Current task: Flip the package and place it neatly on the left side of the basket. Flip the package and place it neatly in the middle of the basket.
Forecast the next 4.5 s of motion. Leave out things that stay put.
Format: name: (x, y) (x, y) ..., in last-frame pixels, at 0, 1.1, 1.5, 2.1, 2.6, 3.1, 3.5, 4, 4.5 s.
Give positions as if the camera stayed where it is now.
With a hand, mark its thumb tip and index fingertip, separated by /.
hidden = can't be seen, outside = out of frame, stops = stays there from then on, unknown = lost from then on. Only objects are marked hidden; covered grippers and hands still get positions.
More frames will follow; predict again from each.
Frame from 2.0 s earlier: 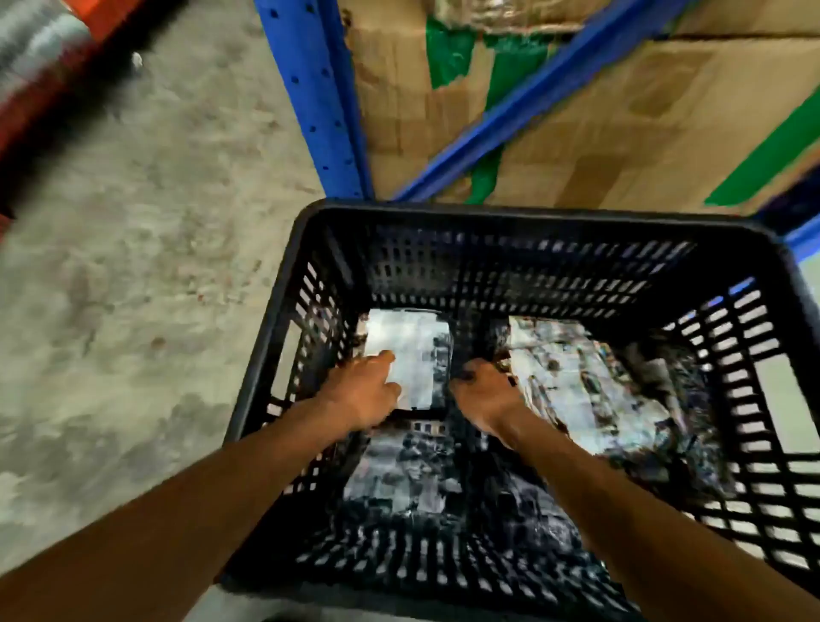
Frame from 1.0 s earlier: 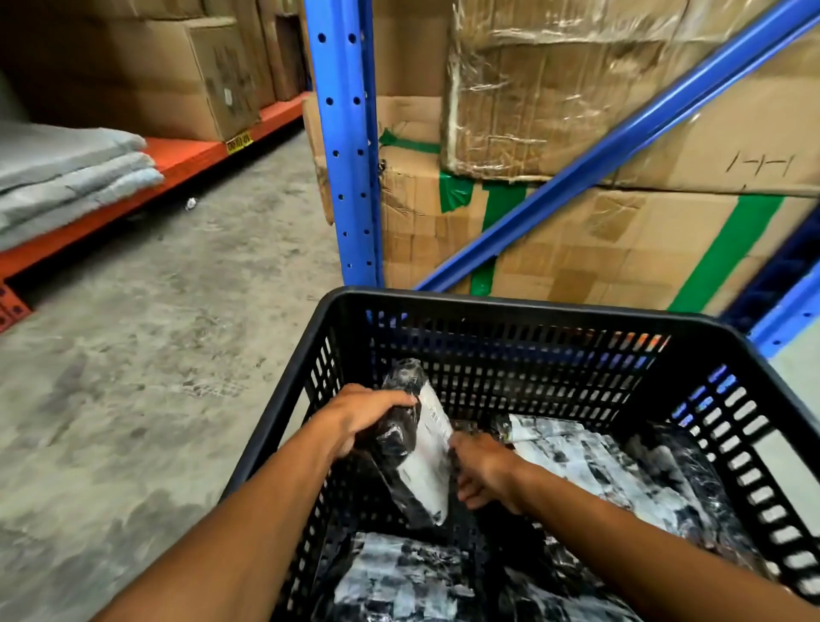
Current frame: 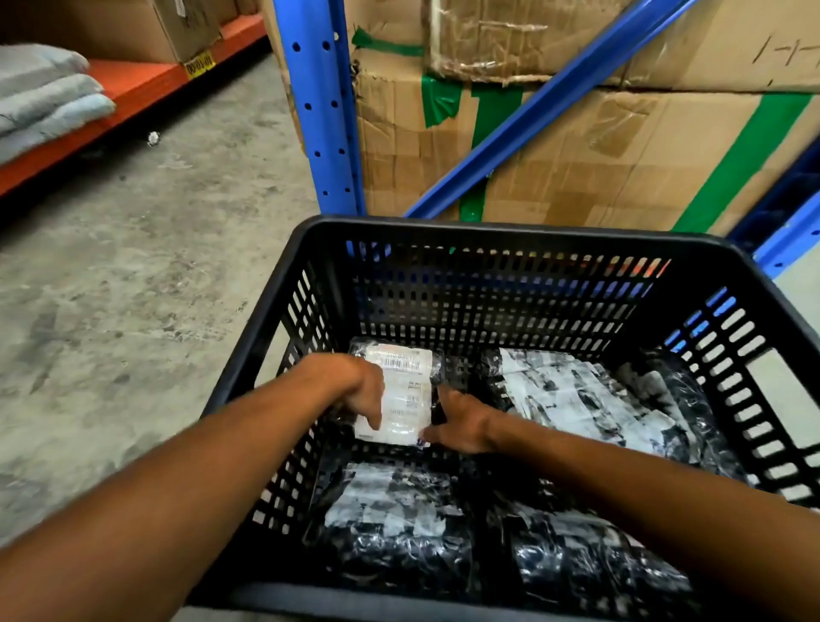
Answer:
small black package with white label: (395, 394) hidden hidden (390, 442) hidden hidden hidden hidden hidden
black package with barcode shipping label: (392, 523) (422, 413) (406, 371) (390, 376) (390, 360) stops
large black package with overlapping white labels: (579, 405) (579, 405) (579, 405) (579, 405) (582, 431) (557, 415) (503, 408) (486, 350) (472, 415)
left hand: (383, 423)/(370, 397) (395, 375)/(402, 333) (381, 321)/(367, 311) (353, 378)/(357, 358) (532, 406)/(523, 379) (510, 322)/(501, 363) (493, 374)/(498, 386) (439, 314)/(450, 318) (460, 368)/(466, 285)
right hand: (419, 432)/(425, 394) (467, 359)/(460, 311) (430, 342)/(453, 335) (410, 393)/(431, 367) (573, 388)/(602, 400) (545, 321)/(551, 337) (528, 292)/(502, 321) (516, 312)/(510, 328) (474, 398)/(475, 307)

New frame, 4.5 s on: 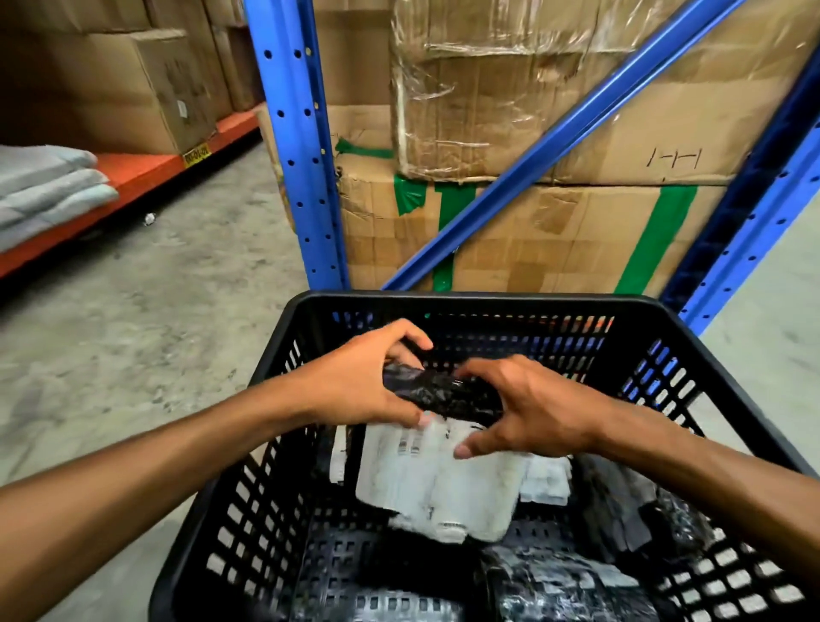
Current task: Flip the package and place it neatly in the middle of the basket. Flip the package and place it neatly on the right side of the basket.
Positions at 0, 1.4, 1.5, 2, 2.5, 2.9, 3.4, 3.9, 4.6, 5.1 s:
large black package with overlapping white labels: (439, 459) (376, 401) stops
black package with QR shipping label: (545, 480) (520, 454) (522, 454) (498, 418) (520, 433) (507, 429) (533, 383) (542, 409) (518, 441) (518, 456)
black wrapped package with large white label: (638, 510) (638, 510) (638, 510) (638, 510) (638, 510) (638, 510) (638, 510) (638, 510) (638, 510) (643, 485)
left hand: (434, 421)/(437, 348) (495, 436)/(502, 419) (497, 439)/(502, 423) (545, 464)/(487, 402) (495, 436)/(489, 424) (420, 384)/(445, 377) (447, 380)/(448, 370) (498, 408)/(483, 412) (489, 474)/(467, 454) (517, 464)/(495, 410)
right hand: (449, 448)/(446, 366) (524, 419)/(544, 432) (518, 419)/(542, 430) (546, 367)/(536, 395) (536, 353)/(519, 371) (557, 359)/(508, 401) (540, 348)/(521, 347) (538, 395)/(554, 415) (529, 464)/(534, 430) (593, 434)/(598, 403)

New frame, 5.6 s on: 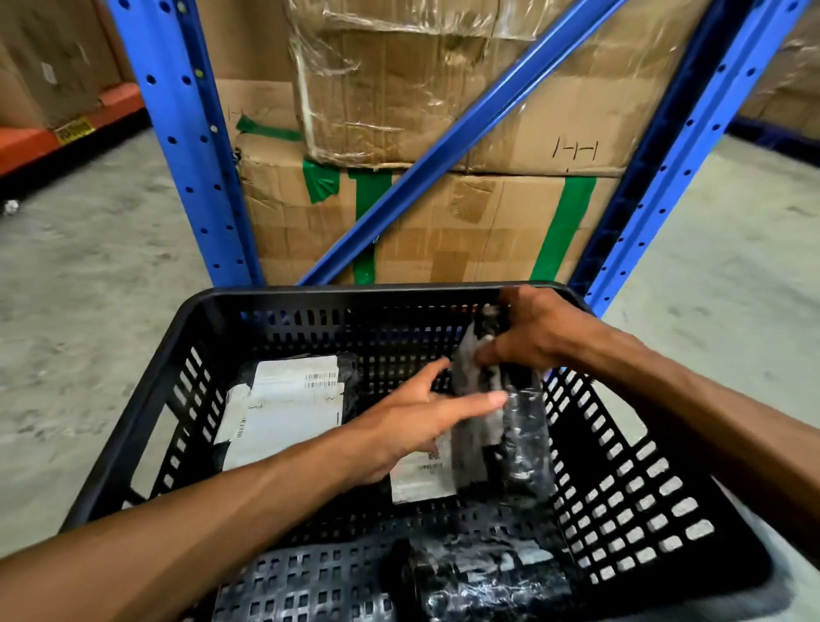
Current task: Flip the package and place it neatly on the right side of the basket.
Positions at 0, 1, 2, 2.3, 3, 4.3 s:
black wrapped package with large white label: (502, 413) (393, 440) (447, 402) (438, 420) (444, 430) hidden
shiny black package with worn label: (484, 577) (484, 577) (484, 577) (484, 577) (488, 580) (462, 417)
left hand: (508, 397)/(466, 349) (391, 453)/(416, 378) (428, 377)/(380, 356) (421, 412)/(379, 372) (426, 547)/(451, 505) (433, 397)/(390, 364)
right hand: (464, 363)/(487, 336) (437, 418)/(405, 318) (473, 410)/(475, 392) (451, 418)/(453, 407) (498, 619)/(460, 558) (491, 373)/(498, 365)

